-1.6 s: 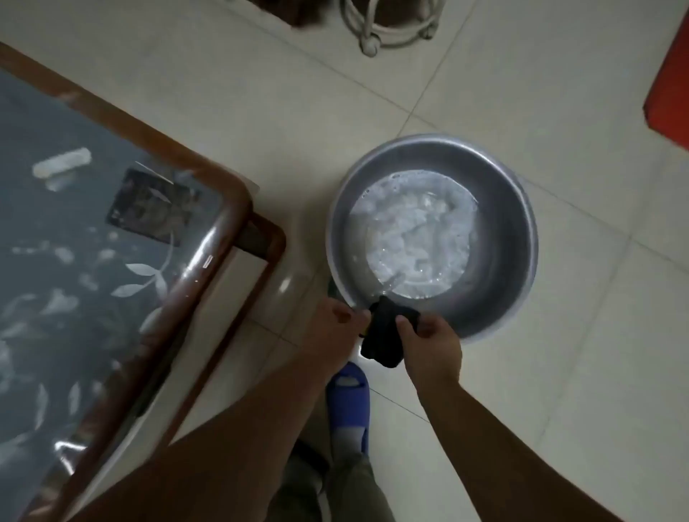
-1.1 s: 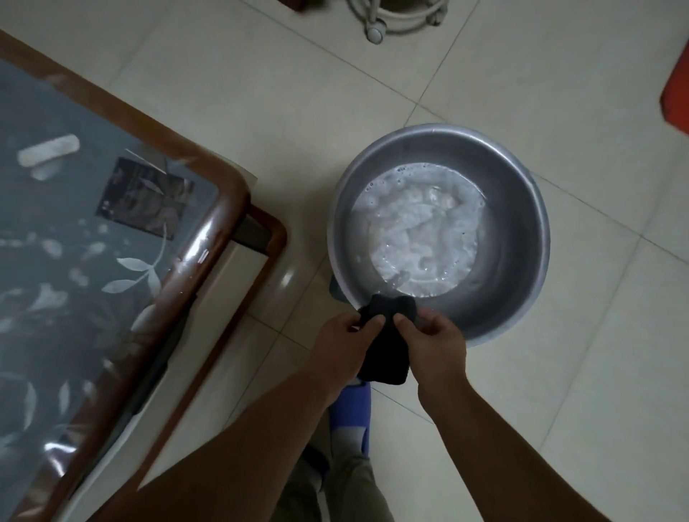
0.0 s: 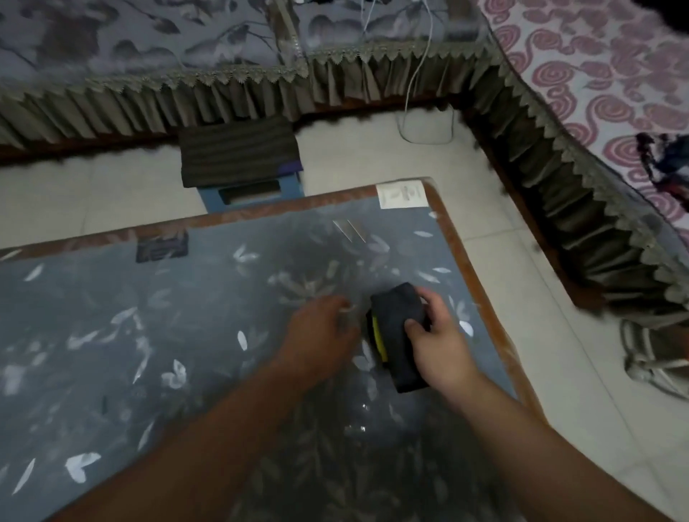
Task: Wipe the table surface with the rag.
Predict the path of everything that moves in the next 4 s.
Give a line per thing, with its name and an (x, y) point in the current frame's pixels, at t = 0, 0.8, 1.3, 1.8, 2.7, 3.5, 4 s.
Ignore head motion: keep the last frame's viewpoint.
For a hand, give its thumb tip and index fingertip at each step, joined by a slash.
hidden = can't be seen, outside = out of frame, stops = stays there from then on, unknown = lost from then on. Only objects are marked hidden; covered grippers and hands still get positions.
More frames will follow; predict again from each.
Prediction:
dark folded rag: (398, 336) (413, 209) (362, 207) (341, 232) (375, 219) (380, 212) (388, 238)
left hand: (357, 321)/(351, 303) (347, 318)/(302, 241) stops
right hand: (412, 320)/(406, 289) (411, 224)/(416, 193) (372, 231)/(364, 196) (362, 255)/(339, 226) (387, 242)/(378, 211) (395, 237)/(378, 208) (402, 263)/(390, 231)

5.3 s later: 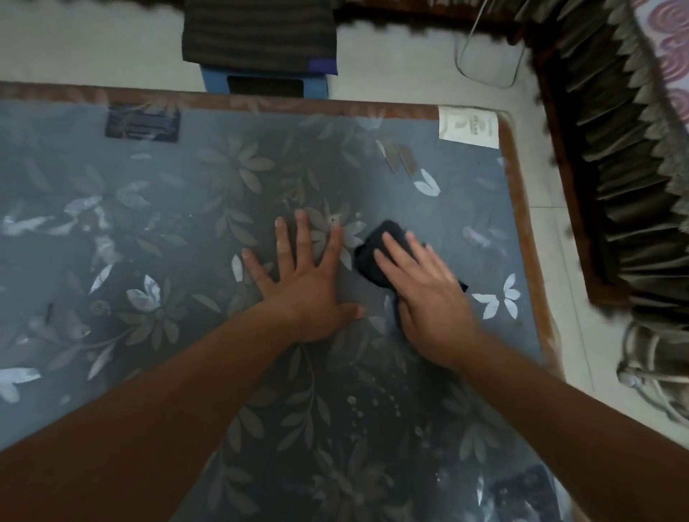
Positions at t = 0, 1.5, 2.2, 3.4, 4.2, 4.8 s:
dark folded rag: (378, 256) (446, 254) (472, 236) (430, 330) (497, 328) (501, 325)
left hand: (368, 306)/(335, 219) (367, 305)/(343, 224) (367, 315)/(342, 248) (372, 339)/(341, 252) (399, 372)/(369, 256) (403, 372)/(372, 255)
right hand: (410, 293)/(382, 249) (457, 294)/(450, 247) (483, 274)/(477, 227) (463, 368)/(439, 322) (498, 362)/(507, 316) (501, 362)/(513, 319)

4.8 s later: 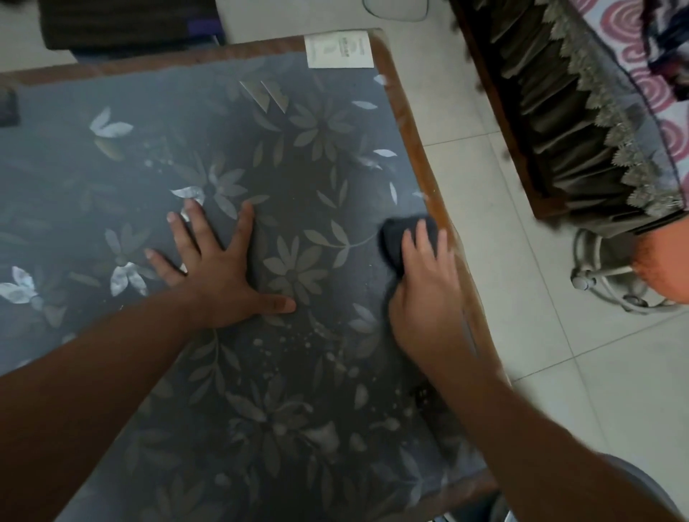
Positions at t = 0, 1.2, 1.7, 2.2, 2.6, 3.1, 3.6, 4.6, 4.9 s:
dark folded rag: (402, 242) (318, 265) (319, 328) (323, 305) (339, 313) (317, 361) (296, 441) (405, 419) (378, 452)
left hand: (301, 305)/(248, 198) (278, 300)/(246, 210) (248, 395)/(228, 327) (254, 396)/(228, 327) (255, 399)/(229, 328) (250, 412)/(224, 345) (239, 407)/(224, 345) (273, 461)/(228, 348) (273, 462)/(226, 348)
right hand: (408, 278)/(412, 233) (336, 305)/(326, 254) (343, 369)/(328, 317) (337, 348)/(331, 294) (353, 356)/(346, 302) (334, 405)/(323, 350) (319, 489)/(302, 430) (416, 470)/(417, 412) (397, 505)/(384, 444)

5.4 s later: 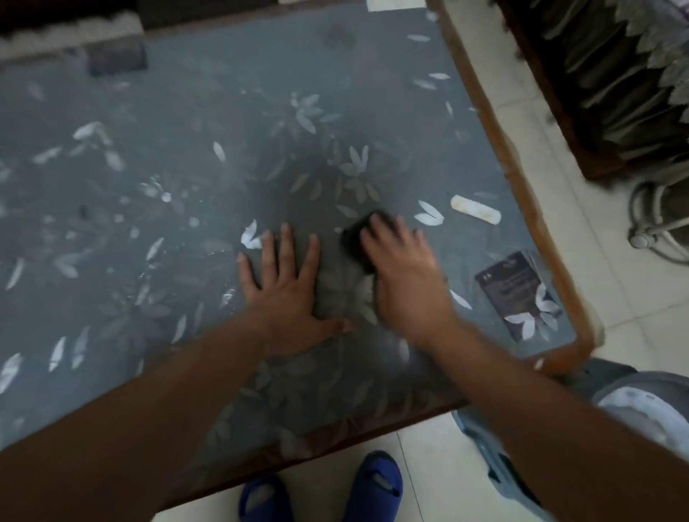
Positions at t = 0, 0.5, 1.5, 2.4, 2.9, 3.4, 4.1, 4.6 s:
dark folded rag: (362, 239) (334, 229) (289, 143) (275, 105) (257, 70) (240, 39) (276, 137) (291, 110)
left hand: (354, 321)/(313, 232) (279, 221)/(256, 168) (260, 185)/(243, 143) (252, 156)/(192, 96) stops
right hand: (385, 275)/(367, 233) (355, 258)/(334, 223) (311, 167)/(292, 137) (305, 124)/(277, 100) (283, 86)/(256, 60) (266, 58)/(238, 29) (310, 149)/(280, 130) (312, 137)/(296, 105)

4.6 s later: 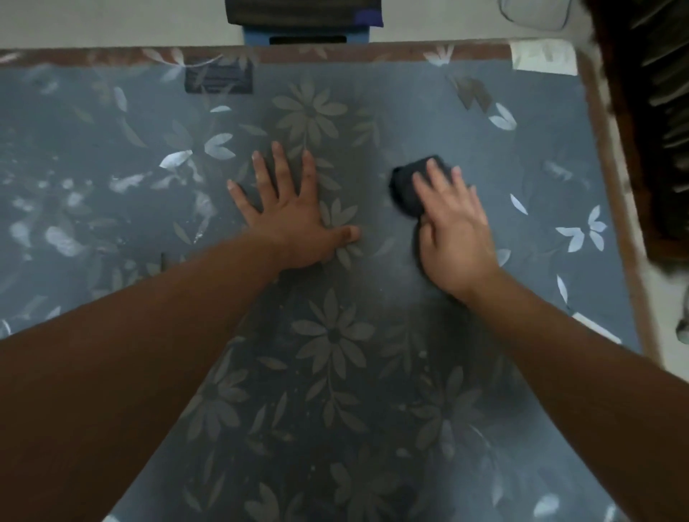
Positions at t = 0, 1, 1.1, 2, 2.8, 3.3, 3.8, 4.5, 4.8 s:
dark folded rag: (413, 185) (384, 267) (373, 293) (424, 332) (393, 276) (347, 370) (383, 370) (417, 401) (313, 368)
left hand: (358, 229)/(306, 148) (326, 320)/(300, 243) (325, 319)/(300, 243) (315, 347)/(284, 279) (298, 352)/(289, 286) (298, 356)/(287, 286) (297, 357)/(288, 286) (274, 412)/(280, 352) (251, 414)/(275, 350)
right hand: (432, 224)/(418, 179) (401, 308)/(391, 259) (392, 338)/(376, 290) (423, 308)/(439, 309) (378, 308)/(386, 261) (343, 411)/(342, 359) (387, 410)/(382, 358) (400, 426)/(422, 377) (311, 406)/(312, 355)

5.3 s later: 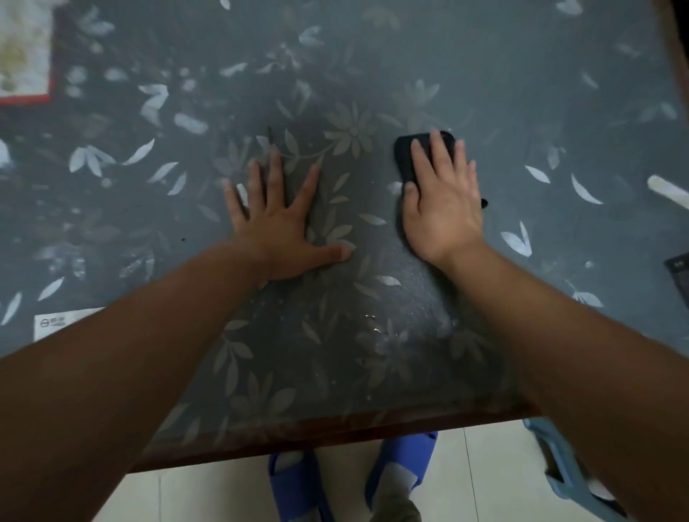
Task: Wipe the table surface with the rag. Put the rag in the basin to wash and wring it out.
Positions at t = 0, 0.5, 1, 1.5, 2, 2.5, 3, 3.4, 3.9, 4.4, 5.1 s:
dark folded rag: (421, 158) (424, 125) (493, 72) (433, 21) (404, 62) (407, 131) (533, 168) (612, 235) outside outside outside
left hand: (352, 249)/(316, 162) (346, 231)/(314, 162) (369, 164)/(323, 88) (384, 157)/(329, 72) (366, 145)/(330, 76) (364, 106)/(331, 79) (544, 110)/(532, 102) (617, 206)/(606, 201) outside outside outside
right hand: (413, 185)/(422, 144) (410, 153)/(420, 110) (485, 89)/(500, 52) (428, 49)/(428, 13) (401, 100)/(396, 60) (405, 170)/(428, 128) (515, 184)/(522, 131) (599, 258)/(622, 238) outside outside outside

